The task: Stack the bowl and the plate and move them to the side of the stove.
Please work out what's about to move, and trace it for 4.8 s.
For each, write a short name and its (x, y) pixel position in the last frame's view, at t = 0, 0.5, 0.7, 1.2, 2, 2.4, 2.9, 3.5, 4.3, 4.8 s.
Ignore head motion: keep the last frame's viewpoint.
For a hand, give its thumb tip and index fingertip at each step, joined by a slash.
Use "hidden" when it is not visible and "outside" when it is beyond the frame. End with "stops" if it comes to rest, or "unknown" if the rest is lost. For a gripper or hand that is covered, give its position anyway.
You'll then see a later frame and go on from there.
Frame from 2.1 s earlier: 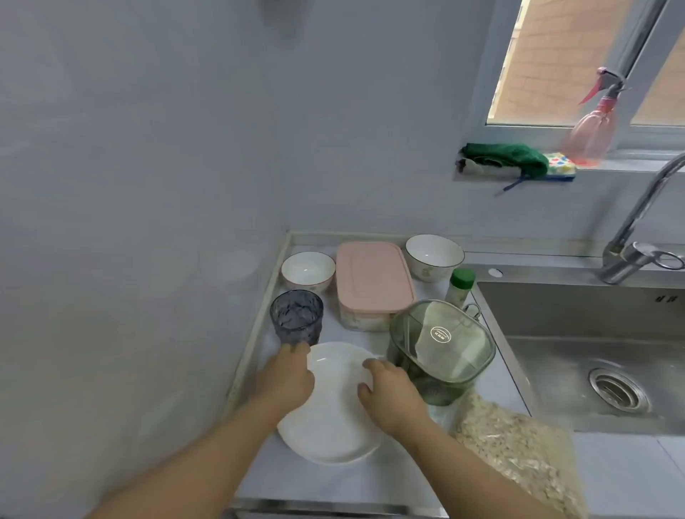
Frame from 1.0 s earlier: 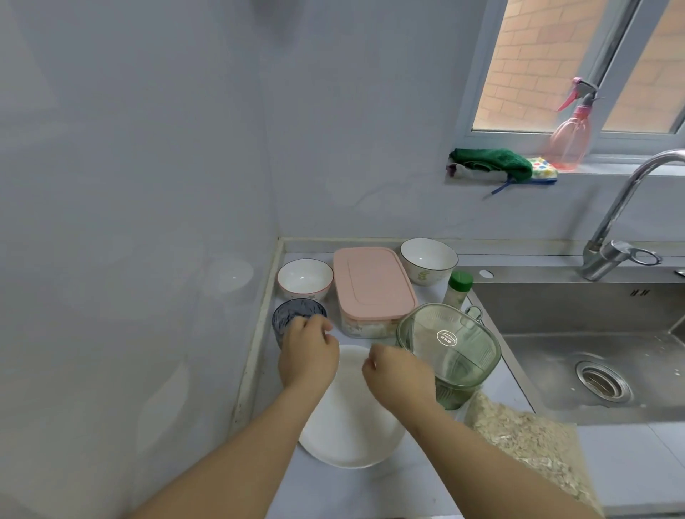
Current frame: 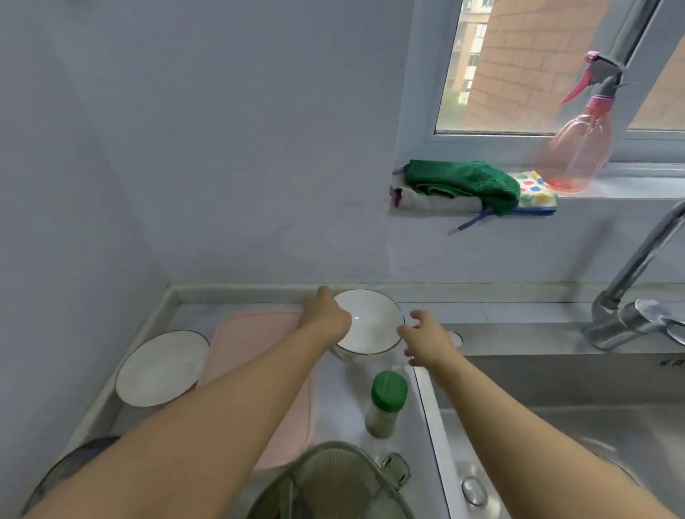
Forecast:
green-rimmed white bowl: (367, 323) (376, 304) (351, 273) (162, 438) outside outside stops
red-rimmed white bowl: (163, 368) (163, 368) (163, 368) (163, 368) (163, 368) (163, 368) (163, 368) (185, 363) (128, 334) outside
left hand: (338, 314)/(331, 298) (343, 296)/(331, 274) (311, 270)/(302, 245) (2, 498)/(10, 458) outside outside (129, 402)/(121, 357) (197, 396)/(181, 326) (155, 402)/(118, 274) outside/(89, 506)
right hand: (401, 326)/(409, 309) (412, 322)/(401, 314) (395, 293)/(381, 280) (175, 492)/(172, 482) outside outside (184, 391)/(202, 364) (215, 346)/(225, 329) (178, 334)/(161, 317) outside

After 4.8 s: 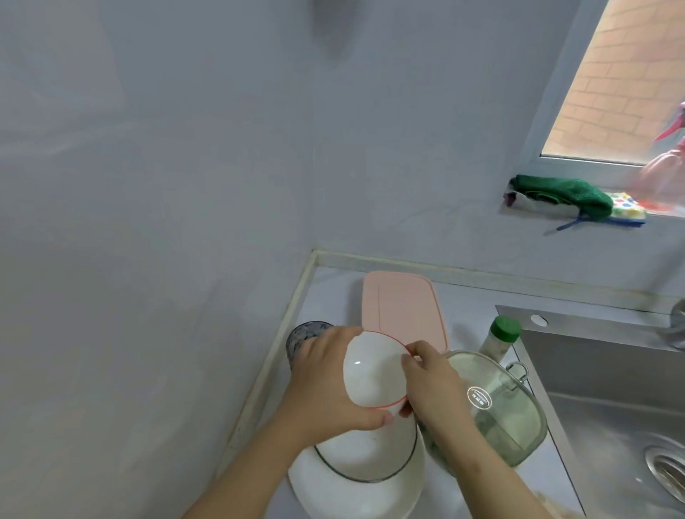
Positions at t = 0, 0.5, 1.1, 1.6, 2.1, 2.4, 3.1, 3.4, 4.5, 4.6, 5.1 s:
white plate: (356, 490) (356, 490) (356, 490) (356, 490) (347, 491) (350, 493) outside outside hidden hidden hidden
green-rimmed white bowl: (366, 449) (366, 449) (366, 449) (366, 449) (363, 465) (361, 469) outside outside hidden hidden hidden
red-rimmed white bowl: (372, 371) (369, 417) (368, 422) (362, 422) (363, 423) (363, 425) (362, 469) (461, 501) hidden hidden hidden
left hand: (397, 423)/(371, 323) (390, 472)/(370, 382) (384, 477)/(369, 395) (357, 420)/(341, 378) (331, 391)/(317, 404) (329, 392)/(323, 397) (320, 424)/(319, 418) (408, 424)/(402, 398) unknown
right hand: (409, 355)/(392, 356) (407, 393)/(395, 383) (417, 411)/(407, 404) (401, 417)/(403, 389) (391, 448)/(414, 423) (383, 434)/(397, 404) (393, 478)/(415, 438) outside/(537, 479) unknown

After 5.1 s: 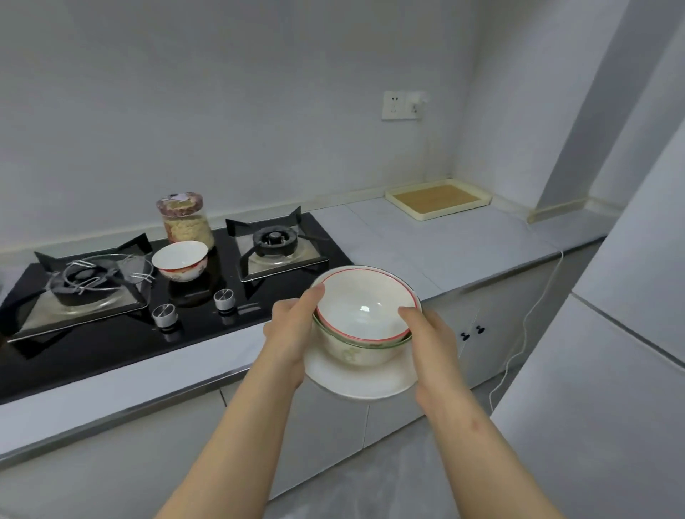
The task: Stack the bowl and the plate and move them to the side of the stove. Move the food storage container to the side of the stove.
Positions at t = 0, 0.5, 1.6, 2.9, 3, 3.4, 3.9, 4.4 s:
white plate: (360, 371) (420, 269) (400, 223) (384, 202) (385, 201) stops
green-rimmed white bowl: (364, 351) (424, 253) (403, 211) (384, 196) stops
red-rimmed white bowl: (365, 306) (417, 234) (393, 207) (377, 188) stops
left hand: (320, 282)/(318, 296) (391, 220)/(380, 237) (374, 203)/(362, 216) (364, 185)/(353, 206) (367, 182)/(354, 205) (370, 179)/(353, 202) (363, 192)/(356, 203) (341, 209)/(342, 205)
right hand: (400, 308)/(395, 309) (438, 230)/(433, 233) (403, 202)/(401, 208) (398, 205)/(399, 204) (399, 204)/(398, 202) (408, 206)/(403, 204) (404, 199)/(401, 197) (352, 201)/(353, 198)

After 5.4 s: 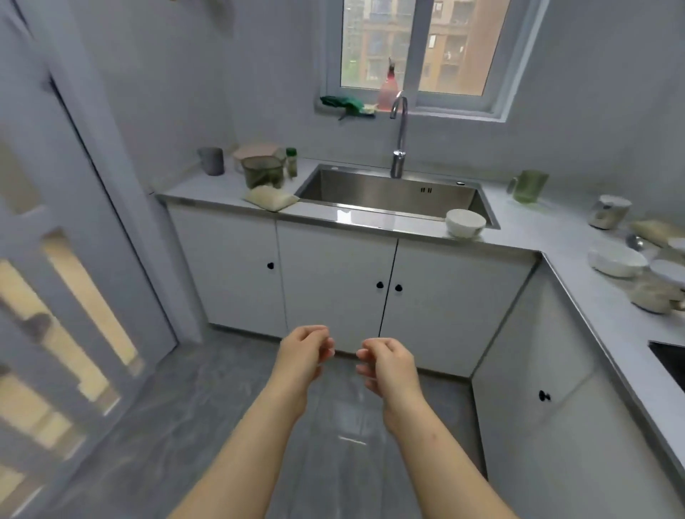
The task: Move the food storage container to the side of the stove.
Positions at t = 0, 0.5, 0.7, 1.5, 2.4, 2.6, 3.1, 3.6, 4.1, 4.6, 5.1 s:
pink-lidded food storage container: (257, 152) (257, 152) (257, 152) (257, 152) (257, 152) (257, 152) (255, 150) (251, 139) (258, 109) (293, 117) (331, 164)
left hand: (325, 331)/(333, 329) (256, 219)/(260, 218) (247, 195)/(250, 195) (247, 158)/(239, 159) (254, 163)/(250, 165) (253, 161)/(247, 163) (243, 154)/(234, 159) (241, 137)/(237, 138) (235, 104)/(236, 103) (273, 111)/(273, 114) (308, 155)/(324, 163)
right hand: (366, 345)/(362, 346) (284, 222)/(280, 221) (275, 198)/(271, 198) (279, 168)/(278, 167) (275, 154)/(285, 165) (278, 158)/(287, 160) (260, 151)/(266, 154) (262, 133)/(262, 137) (263, 99)/(269, 110) (290, 113)/(301, 122) (319, 156)/(329, 171)

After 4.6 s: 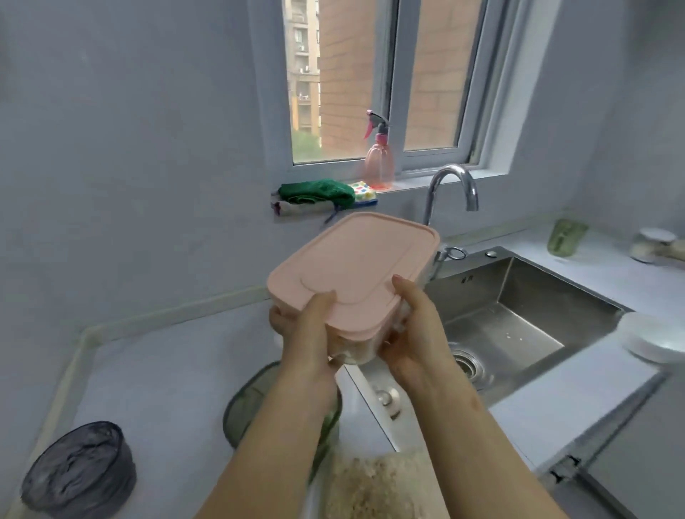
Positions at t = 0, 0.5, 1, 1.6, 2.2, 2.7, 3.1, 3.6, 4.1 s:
pink-lidded food storage container: (354, 276) outside hidden hidden hidden hidden hidden hidden hidden
left hand: (331, 293)/(300, 289) outside unknown
right hand: (383, 283)/(382, 283) outside unknown

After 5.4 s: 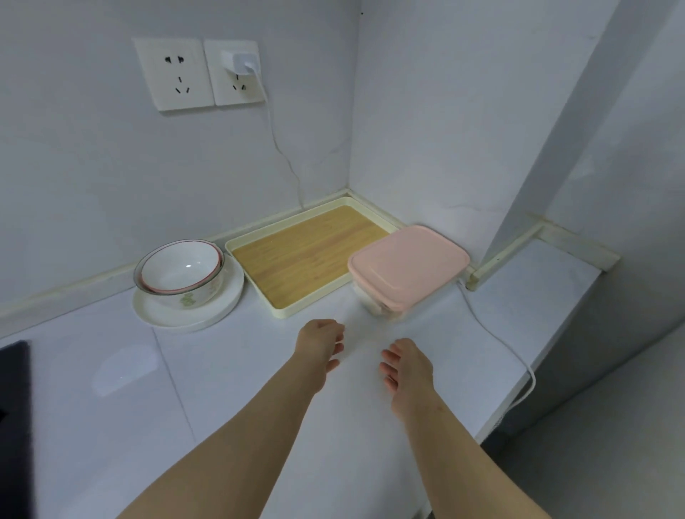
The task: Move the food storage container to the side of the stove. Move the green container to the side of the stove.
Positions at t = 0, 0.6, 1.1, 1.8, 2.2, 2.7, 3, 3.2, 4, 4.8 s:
left hand: (342, 327)/(342, 325) (265, 422)/(273, 418) outside unknown
right hand: (391, 348)/(385, 350) (317, 431)/(306, 426) outside unknown

